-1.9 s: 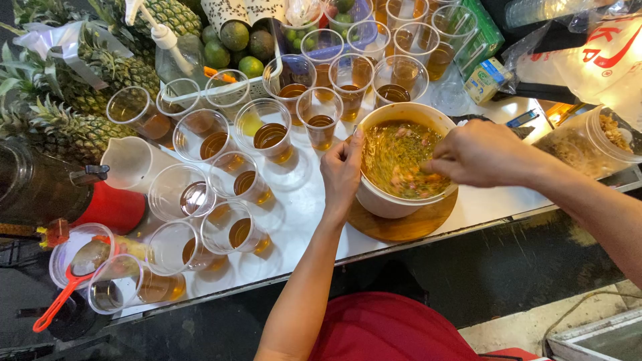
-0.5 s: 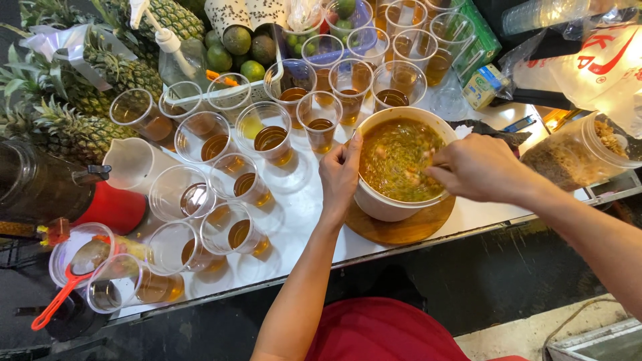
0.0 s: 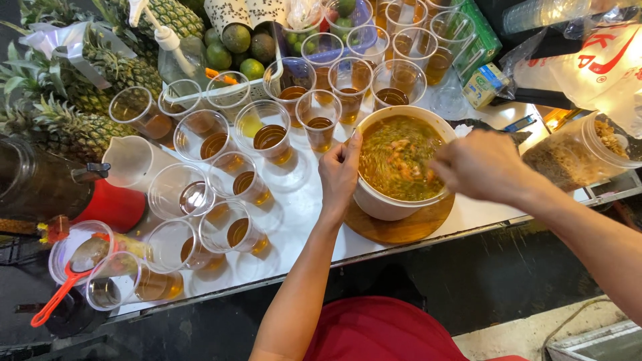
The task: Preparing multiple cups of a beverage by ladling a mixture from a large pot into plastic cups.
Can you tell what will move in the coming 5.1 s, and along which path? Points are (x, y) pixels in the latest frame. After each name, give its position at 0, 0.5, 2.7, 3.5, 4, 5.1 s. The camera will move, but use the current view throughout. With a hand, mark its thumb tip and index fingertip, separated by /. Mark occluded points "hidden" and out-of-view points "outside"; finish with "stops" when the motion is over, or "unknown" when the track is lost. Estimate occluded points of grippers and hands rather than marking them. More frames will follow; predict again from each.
metal ladle: (426, 163) (415, 159) (311, 184) (390, 153) (382, 155) (386, 146)
left hand: (356, 134)/(347, 169) (351, 134)/(346, 167) (277, 230)/(260, 218) (311, 186)/(298, 178) stops
right hand: (430, 167)/(439, 171) (427, 159)/(431, 157) (368, 129)/(359, 130) (394, 139)/(388, 139) (403, 154)/(393, 144) (390, 152)/(382, 142)

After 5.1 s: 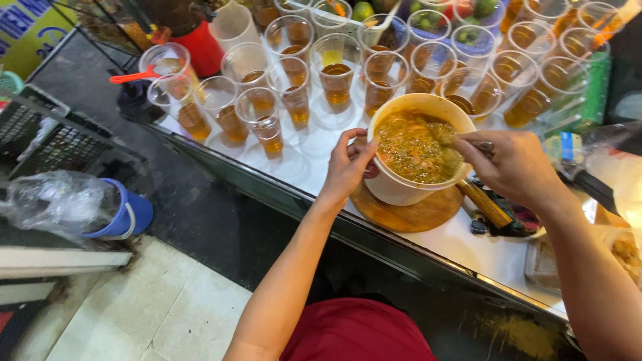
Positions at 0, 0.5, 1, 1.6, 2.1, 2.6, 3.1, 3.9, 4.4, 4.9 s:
metal ladle: (456, 142) (455, 149) (494, 158) (484, 180) (489, 169) (478, 177) (486, 171) (491, 190) (520, 177) (538, 169)
left hand: (374, 141)/(368, 134) (375, 145)/(367, 136) (385, 168)/(388, 162) (391, 178)/(395, 179) (394, 172)/(399, 174) (404, 174)/(409, 177) (401, 168)/(407, 172) (484, 164)/(483, 154) (466, 177)/(468, 173) (451, 186)/(443, 172)
right hand: (457, 148)/(456, 138) (486, 156)/(475, 146) (518, 207)/(514, 183) (508, 220)/(480, 188) (524, 241)/(494, 198) (497, 225)/(490, 208) (514, 233)/(502, 206) (513, 257)/(495, 218) (525, 237)/(526, 215) (547, 226)/(559, 214)

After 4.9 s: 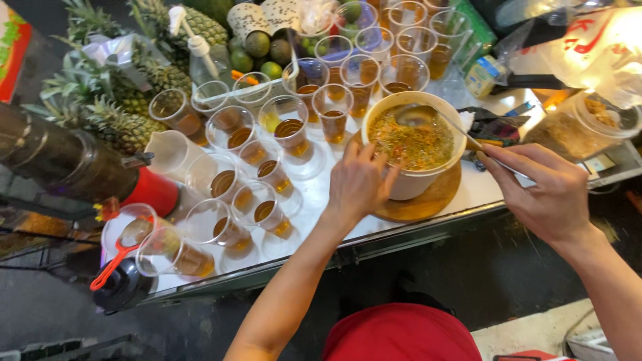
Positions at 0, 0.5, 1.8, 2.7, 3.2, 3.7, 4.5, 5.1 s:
metal ladle: (451, 124) (467, 110) (438, 116) (434, 125) (450, 120) (459, 103) (466, 121) (467, 104)
clear plastic cup of tea: (333, 111) (333, 111) (323, 168) (324, 169) (324, 167) (325, 157) (334, 153) (344, 145)
left hand: (398, 171)/(383, 164) (354, 138)/(333, 111) (336, 183)/(319, 184) (337, 184)/(317, 182) (336, 179)/(316, 181) (339, 174)/(315, 173) (348, 172)/(323, 169) (356, 166)/(330, 160)
right hand: (487, 162)/(489, 149) (503, 140)/(508, 130) (467, 127)/(465, 116) (452, 148)/(455, 138) (479, 99)/(474, 100) (511, 66)/(503, 73) (509, 95)/(505, 99) (521, 64)/(510, 74)

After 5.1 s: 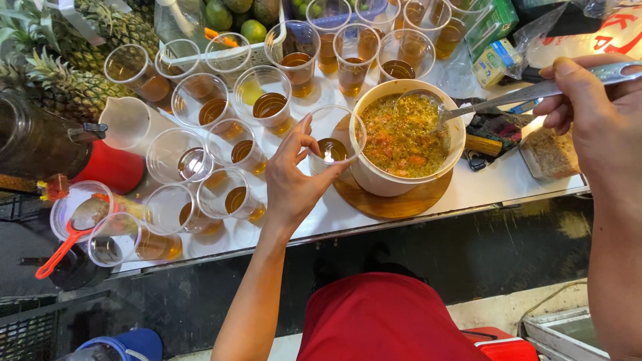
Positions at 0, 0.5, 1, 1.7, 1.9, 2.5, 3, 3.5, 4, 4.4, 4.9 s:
metal ladle: (487, 103) (480, 101) (486, 103) (393, 104) (389, 103) (440, 71) (470, 123) (436, 144) (465, 127) (481, 116) (459, 132)
clear plastic cup of tea: (333, 141) (334, 141) (335, 140) (328, 113) (316, 112) (319, 100) (323, 94) stops
left hand: (345, 164)/(315, 155) (345, 163)/(318, 152) (349, 162)/(317, 151) (350, 137)/(314, 127) (343, 129)/(308, 121) (339, 111)/(309, 109) (340, 102)/(316, 105) (321, 154)/(304, 139) (259, 199)/(203, 188) (257, 200)/(206, 184) (258, 198)/(207, 174)
right hand: (566, 65)/(548, 74) (538, 68)/(527, 74) (566, 57)/(549, 67) (446, 137)/(448, 129) (444, 157)/(448, 151) (529, 73)/(517, 77) (528, 132)/(525, 124) (468, 175)/(468, 161) (518, 110)/(511, 107) (544, 88)/(533, 93) (491, 128)/(491, 122)

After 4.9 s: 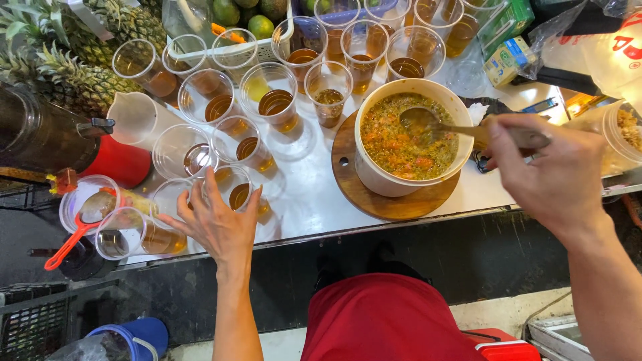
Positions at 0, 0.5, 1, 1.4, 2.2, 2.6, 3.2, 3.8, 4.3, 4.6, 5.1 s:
metal ladle: (461, 129) (488, 106) (490, 103) (487, 113) (458, 68) (373, 109) (450, 107) (435, 140) (476, 105) (467, 110) (432, 140)
clear plastic cup of tea: (234, 193) (260, 192) (297, 170) (299, 168) (344, 125) (322, 119) (302, 130) (298, 139) (296, 144) stops
left hand: (259, 194)/(209, 169) (287, 197)/(243, 162) (325, 183)/(269, 139) (325, 175)/(264, 140) (372, 148)/(325, 87) (356, 138)/(294, 81) (330, 139)/(273, 105) (328, 145)/(263, 112) (312, 187)/(264, 153) (273, 178)/(231, 159) (269, 156)/(205, 137)
right hand: (494, 126)/(494, 120) (569, 76)/(557, 79) (554, 83)/(543, 84) (571, 74)/(556, 81) (602, 35)/(568, 47) (443, 168)/(448, 162) (535, 107)/(521, 103) (463, 147)/(462, 138) (542, 82)/(530, 88) (511, 104)/(509, 100) (448, 149)/(449, 140)

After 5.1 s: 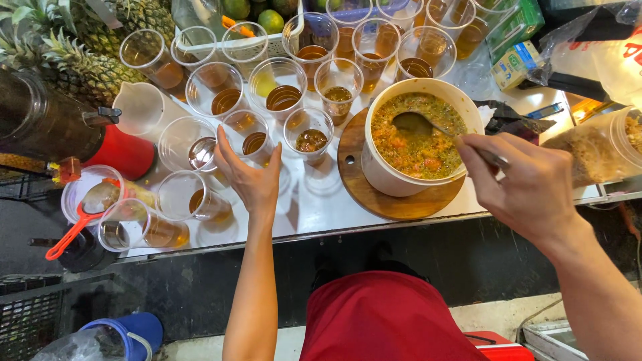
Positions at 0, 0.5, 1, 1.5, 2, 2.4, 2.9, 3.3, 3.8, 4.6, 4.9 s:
metal ladle: (451, 137) (500, 113) (515, 99) (520, 103) (445, 134) (424, 121) (479, 135) (462, 161) (501, 115) (489, 105) (472, 135)
clear plastic cup of tea: (250, 139) (250, 138) (257, 155) (358, 155) (368, 138) (335, 142) (261, 173) (251, 162) (258, 161) stops
left hand: (280, 149)/(218, 126) (274, 128)/(206, 119) (289, 159)/(195, 126) (383, 177)/(315, 94) (396, 161)/(291, 76) (370, 156)/(251, 93) (289, 177)/(189, 150) (274, 163)/(192, 149) (284, 169)/(203, 153) (214, 200)/(148, 198) (217, 203)/(156, 192)
right hand: (467, 147)/(469, 138) (586, 82)/(569, 89) (626, 72)/(600, 79) (624, 63)/(597, 73) (535, 156)/(528, 147) (546, 132)/(527, 137) (535, 147)/(529, 139) (502, 168)/(497, 158) (564, 94)/(552, 102) (610, 94)/(582, 102) (528, 131)/(521, 127)

